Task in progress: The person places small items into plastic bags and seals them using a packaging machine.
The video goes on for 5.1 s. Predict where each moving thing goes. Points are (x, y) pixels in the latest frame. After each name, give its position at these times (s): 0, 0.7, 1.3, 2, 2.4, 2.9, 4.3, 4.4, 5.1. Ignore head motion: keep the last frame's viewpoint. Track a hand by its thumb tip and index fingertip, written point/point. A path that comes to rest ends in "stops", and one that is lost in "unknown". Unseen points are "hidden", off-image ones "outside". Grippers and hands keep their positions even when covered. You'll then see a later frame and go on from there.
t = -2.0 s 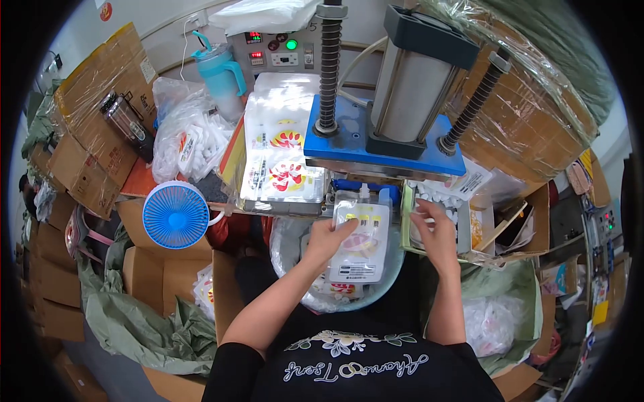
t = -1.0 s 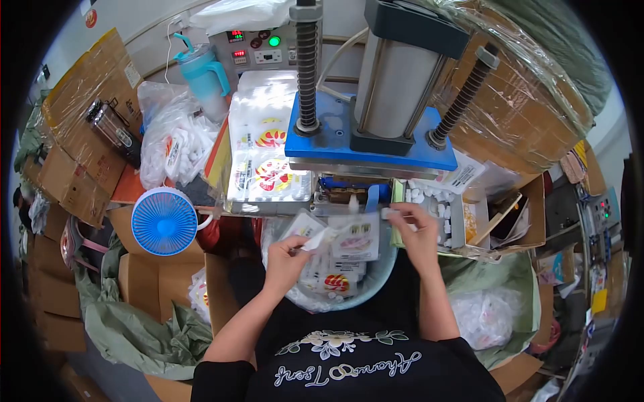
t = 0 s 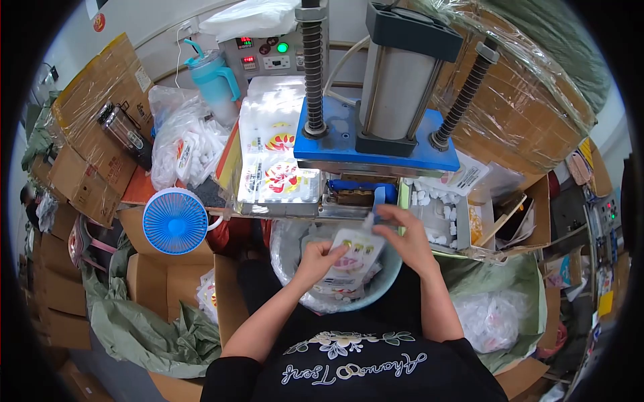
printed white pouch: (352, 256) (360, 226) (360, 226) hidden hidden hidden hidden hidden hidden
printed white pouch: (280, 179) (281, 178) (339, 241) (352, 260) (359, 241) (359, 231) hidden hidden hidden
printed white pouch: hidden hidden (279, 177) (279, 177) (279, 177) (277, 177) (361, 238) (360, 233) (357, 228)
printed white pouch: hidden hidden hidden hidden hidden hidden (279, 172) (279, 172) (273, 196)
white plastic spout: hidden hidden (399, 216) (367, 237) (364, 195) hidden hidden hidden hidden
left hand: (348, 251)/(348, 252) (312, 195)/(294, 177) (331, 251)/(329, 252) (340, 262)/(338, 262) (349, 228)/(352, 234) (314, 194)/(306, 183) (351, 215)/(355, 223) (351, 213)/(355, 221) (277, 218)/(279, 206)
right hand: (377, 232)/(376, 217) (422, 224)/(424, 216) (400, 222)/(404, 209) (374, 243)/(370, 232) (412, 213)/(416, 197) (430, 223)/(432, 215) (414, 218)/(419, 199) (423, 214)/(427, 197) (425, 216)/(429, 208)

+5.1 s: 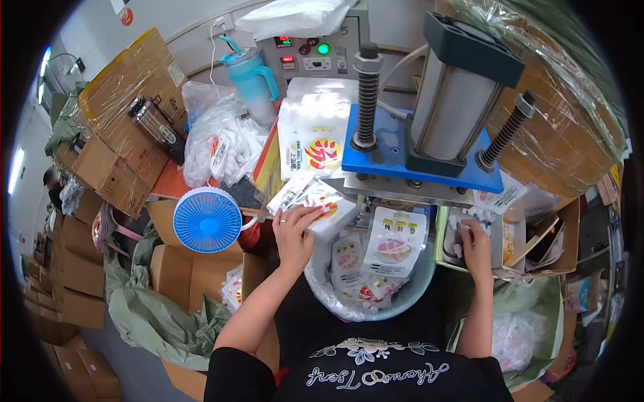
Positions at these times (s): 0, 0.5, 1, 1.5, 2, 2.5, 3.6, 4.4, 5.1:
printed white pouch: (313, 204) (378, 263) (377, 277) (384, 279) (399, 256) (398, 244) hidden hidden hidden
white plastic spout: hidden (436, 237) (431, 242) (399, 256) (407, 205) hidden hidden hidden hidden
left hand: (315, 226)/(317, 214) (370, 257)/(373, 256) (366, 262)/(368, 265) (371, 281)/(370, 283) (394, 234)/(396, 241) (358, 197)/(358, 204) (268, 186)/(265, 160) (329, 283)/(331, 277) (344, 280)/(338, 267)
right hand: (462, 233)/(466, 225) (435, 241)/(440, 225) (432, 245)/(433, 235) (401, 266)/(398, 256) (458, 237)/(463, 222) (459, 236)/(460, 230) (464, 231)/(465, 221) (381, 267)/(390, 238) (386, 271)/(389, 259)

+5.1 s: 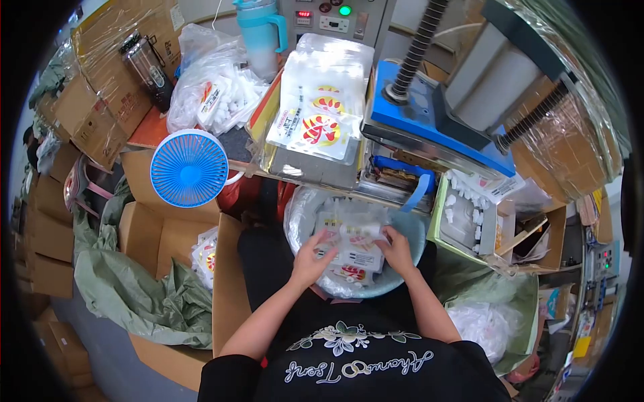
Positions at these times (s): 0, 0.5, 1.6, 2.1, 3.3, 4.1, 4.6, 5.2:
bunch of spouted pouches: (354, 244) (355, 264) (326, 284) (288, 266) (327, 286) (316, 112) stops
clear plastic bag of pouches: (339, 248) (339, 248) (339, 248) (339, 248) (339, 248) (339, 248) (346, 244) (352, 245)
left hand: (333, 249)/(326, 235) (346, 257)/(348, 251) (319, 283)/(319, 273) (276, 263)/(281, 252) (307, 286)/(311, 269) (298, 128)/(267, 109) (300, 230)/(292, 224) (295, 226)/(288, 229)
right hand: (376, 244)/(380, 232) (392, 269)/(391, 263) (346, 263)/(344, 257) (348, 232)/(356, 226) (344, 280)/(342, 257) (383, 268)/(377, 260) (422, 232)/(426, 227) (428, 234)/(433, 230)

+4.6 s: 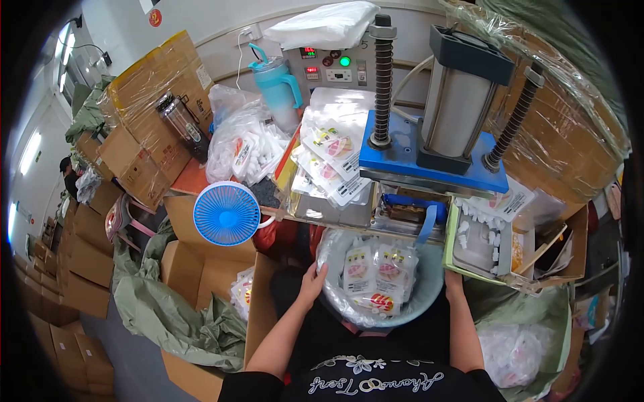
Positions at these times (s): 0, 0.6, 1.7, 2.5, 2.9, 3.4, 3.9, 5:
clear plastic bag of pouches: (370, 277) (376, 278) (374, 279) (374, 278) (357, 284) (361, 275) (357, 276) (364, 274)
left hand: (326, 266)/(321, 261) (322, 263)/(317, 266) (269, 261)/(282, 258) (304, 248)/(305, 252) (399, 295)/(408, 280) (400, 284)/(395, 294) (384, 281)/(386, 280) (381, 277)/(380, 274)
right hand: (445, 261)/(450, 256) (451, 262)/(456, 258) (462, 287)/(455, 289) (463, 285)/(461, 280) (392, 293)/(385, 290) (400, 286)/(395, 284) (383, 302)/(383, 297) (394, 272)/(390, 269)

